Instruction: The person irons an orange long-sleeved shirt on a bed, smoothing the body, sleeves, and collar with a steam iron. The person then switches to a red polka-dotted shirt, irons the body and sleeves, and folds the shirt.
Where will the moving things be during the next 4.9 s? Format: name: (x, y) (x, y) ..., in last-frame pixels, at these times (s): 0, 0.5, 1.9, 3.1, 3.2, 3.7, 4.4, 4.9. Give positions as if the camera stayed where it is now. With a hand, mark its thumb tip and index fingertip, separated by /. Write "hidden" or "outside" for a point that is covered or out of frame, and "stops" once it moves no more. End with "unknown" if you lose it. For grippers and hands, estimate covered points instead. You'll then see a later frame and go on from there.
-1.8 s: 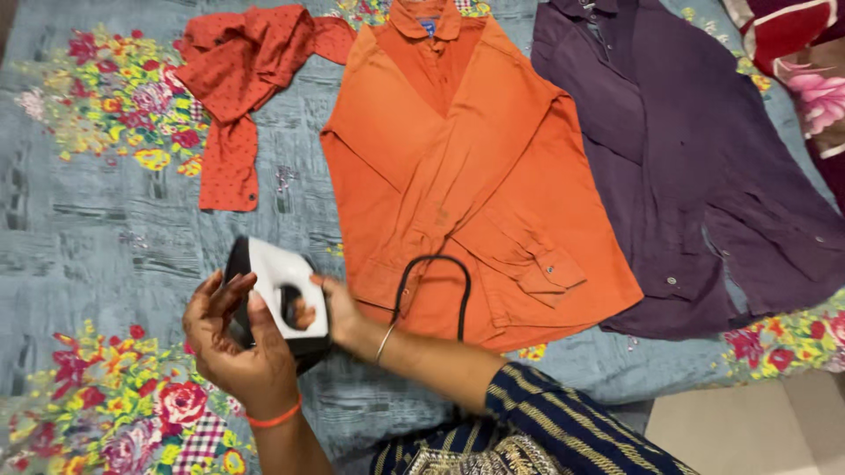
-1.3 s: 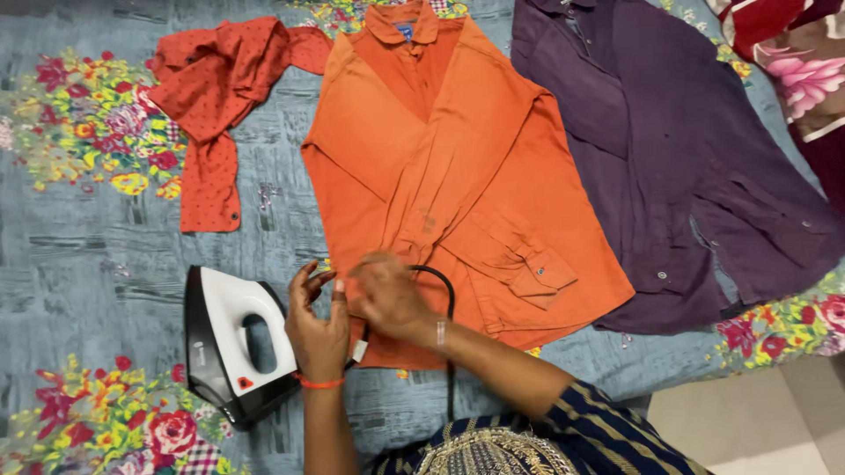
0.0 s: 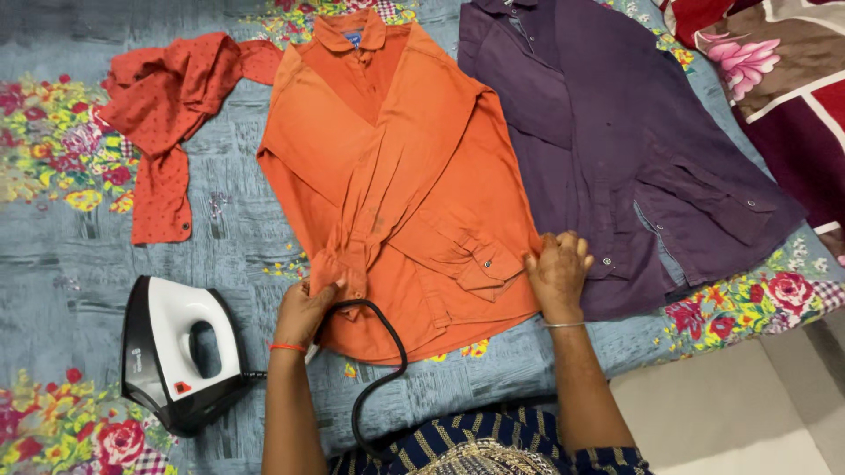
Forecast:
orange long-sleeved shirt: (396, 195) (397, 189) (522, 199) (574, 163) (575, 153) (609, 138) (589, 125) (589, 125)
left hand: (339, 284)/(337, 285) (358, 240)/(363, 230) (395, 145)/(366, 134) (524, 175)/(531, 120) (570, 215)/(584, 166) (605, 292)/(627, 233) (303, 177)/(284, 169) (269, 181)/(272, 173)
right hand: (521, 254)/(544, 240) (497, 255)/(516, 234) (534, 72)/(537, 58) (700, 126)/(716, 126) (719, 156)/(743, 146) (739, 152)/(776, 138) (486, 204)/(491, 172) (240, 135)/(224, 109)

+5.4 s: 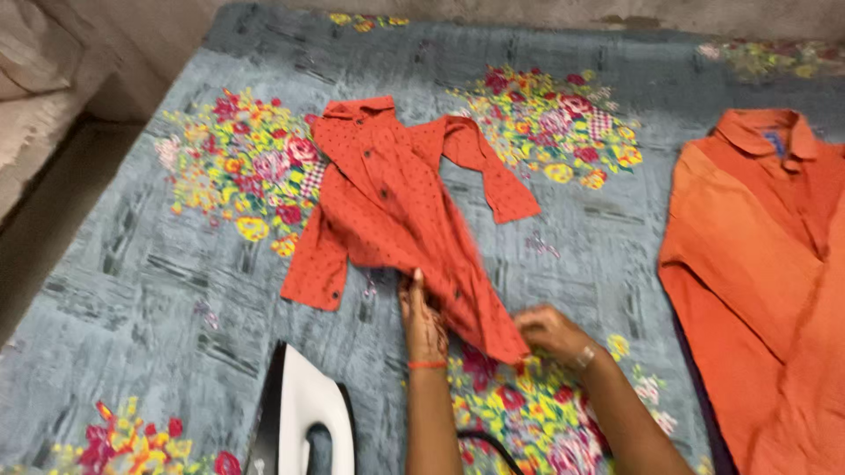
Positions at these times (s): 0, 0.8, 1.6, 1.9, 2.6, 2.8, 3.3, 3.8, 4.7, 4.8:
red polka-dotted shirt: (403, 218) (542, 318) (520, 348) (564, 331) (511, 280) (478, 244) (500, 245) (523, 289) (524, 347) (525, 348)
left hand: (418, 276)/(416, 266) (496, 320)/(492, 330) (453, 281)/(464, 279) (421, 278)/(415, 266) (366, 193)/(371, 172) (384, 168)/(352, 168) (422, 270)/(394, 279) (452, 352)/(442, 341) outside outside
right hand: (516, 340)/(508, 336) (622, 330)/(595, 302) (551, 305)/(547, 282) (702, 283)/(714, 274) (725, 193)/(740, 178) (700, 174)/(688, 155) (527, 369)/(547, 343) (657, 434)/(668, 388) outside/(668, 452) outside/(671, 454)

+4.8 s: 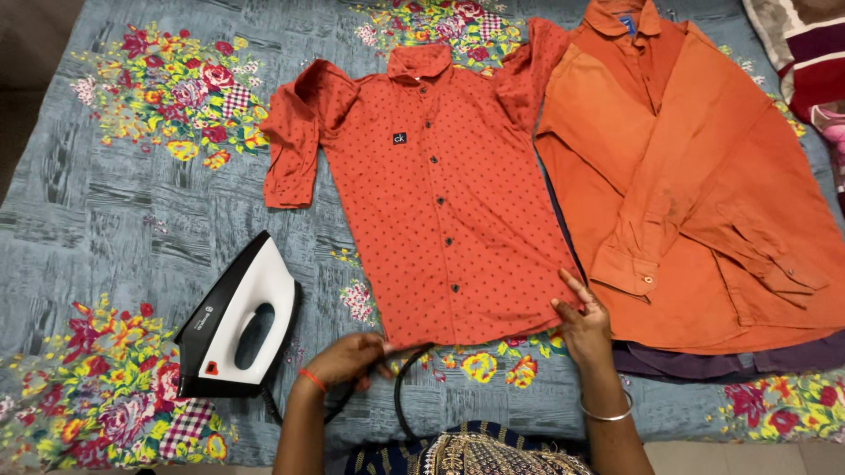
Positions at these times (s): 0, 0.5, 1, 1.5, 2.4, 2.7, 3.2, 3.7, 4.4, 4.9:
red polka-dotted shirt: (438, 205) (437, 199) (430, 196) (437, 200) (439, 195) (441, 199) (441, 199) (441, 199) (441, 199) (447, 188)
left hand: (387, 340)/(389, 357) (394, 256)/(391, 252) (344, 283)/(343, 275) (358, 314)/(344, 316) (356, 349)/(354, 346) (358, 328)/(360, 289) (346, 317)/(343, 304) (426, 326)/(416, 262) (433, 143)/(418, 123) (434, 147)/(412, 124)
right hand: (552, 302)/(560, 271) (540, 292)/(548, 270) (537, 284)/(546, 265) (548, 307)/(562, 274) (421, 371)/(408, 340) (420, 371)/(410, 345) (434, 359)/(420, 345) (495, 311)/(495, 294) (547, 166)/(550, 150) (568, 68)/(565, 58)

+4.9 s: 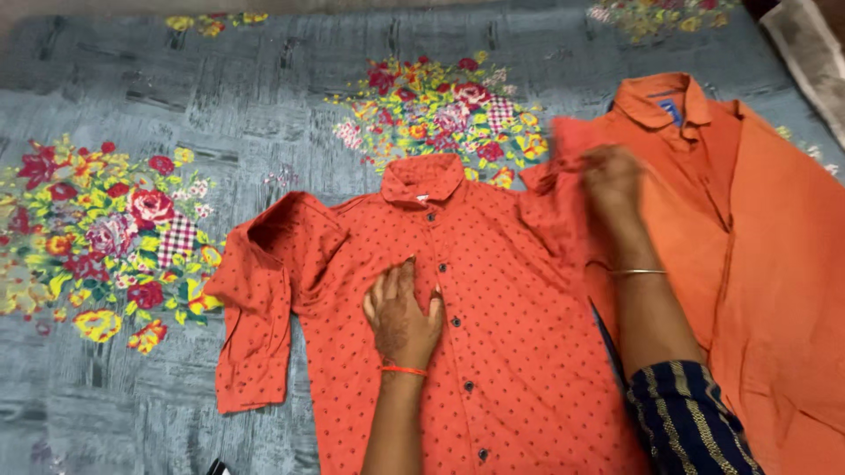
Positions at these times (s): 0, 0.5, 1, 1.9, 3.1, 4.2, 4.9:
left hand: (437, 292)/(405, 262) (440, 297)/(416, 268) (441, 295)/(417, 268) (329, 283)/(327, 270) (356, 279)/(354, 268) (410, 284)/(391, 268) (406, 281)/(391, 268)
right hand: (591, 167)/(586, 155) (610, 170)/(617, 146) (610, 152)/(630, 136) (321, 239)/(342, 188) (409, 165)/(413, 155) (432, 225)/(460, 174) (519, 183)/(529, 167)

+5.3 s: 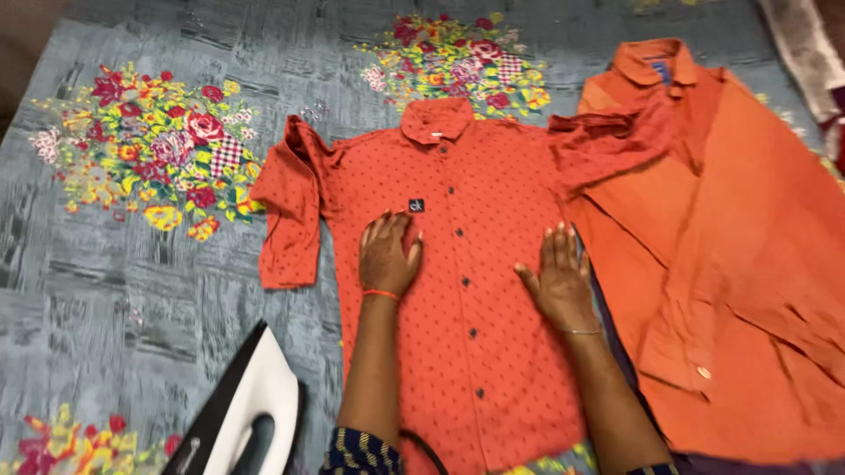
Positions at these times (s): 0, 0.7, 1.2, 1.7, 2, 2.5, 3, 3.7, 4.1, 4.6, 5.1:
white and black iron: (242, 412) (242, 412) (242, 412) (228, 401) (209, 385) (494, 317) (520, 339) (507, 190) (525, 201) (578, 378) (504, 255)
left hand: (421, 232)/(407, 213) (480, 435)/(466, 367) (382, 381)/(357, 355) (304, 419)/(294, 382) (287, 402)/(262, 366) (500, 323)/(485, 286) (492, 332)/(486, 302) (491, 359)/(462, 309) (491, 358)/(462, 307) (515, 382)/(489, 318) (518, 386)/(489, 322)
right hand: (515, 268)/(549, 226) (616, 384)/(621, 368) (538, 464)/(525, 423) (539, 464)/(531, 424) (539, 467)/(532, 425) (567, 445)/(557, 413) (530, 373)/(565, 319) (522, 192)/(540, 152) (536, 201)/(553, 160) (589, 394)/(604, 361) (515, 255)/(530, 224)

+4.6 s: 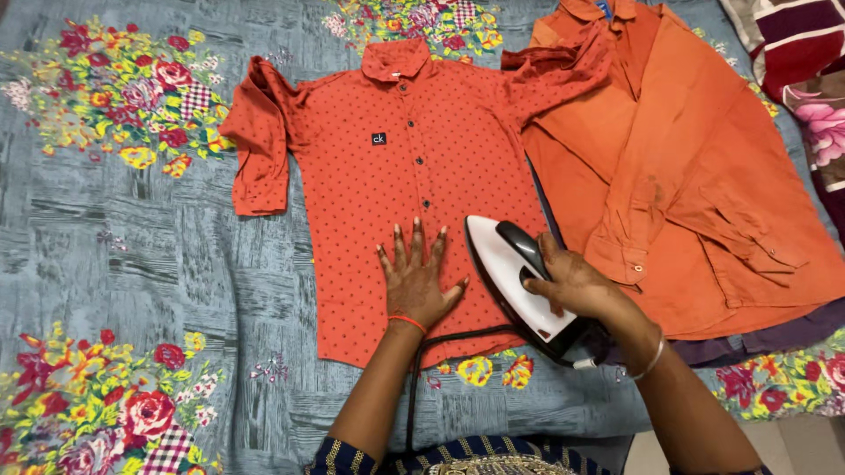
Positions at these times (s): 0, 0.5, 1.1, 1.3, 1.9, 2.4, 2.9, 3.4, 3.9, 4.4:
white and black iron: (528, 286) (461, 177) (447, 114) (471, 147) (508, 162) (487, 102) (525, 235) (551, 347) (414, 241) (383, 133)
left hand: (467, 281)/(443, 226) (471, 285)/(444, 231) (464, 283)/(439, 230) (463, 284)/(442, 231) (459, 282)/(440, 235) (459, 279)/(440, 234) (465, 276)/(446, 232) (465, 307)/(452, 263) (397, 257)/(375, 223) (413, 240)/(377, 207)
right hand: (529, 282)/(542, 255) (466, 174)/(480, 148) (457, 104)/(473, 69) (477, 136)/(492, 105) (514, 156)/(531, 131) (492, 97)/(510, 74) (524, 217)/(535, 192) (541, 319)/(555, 280) (409, 222)/(432, 191) (391, 120)/(409, 94)

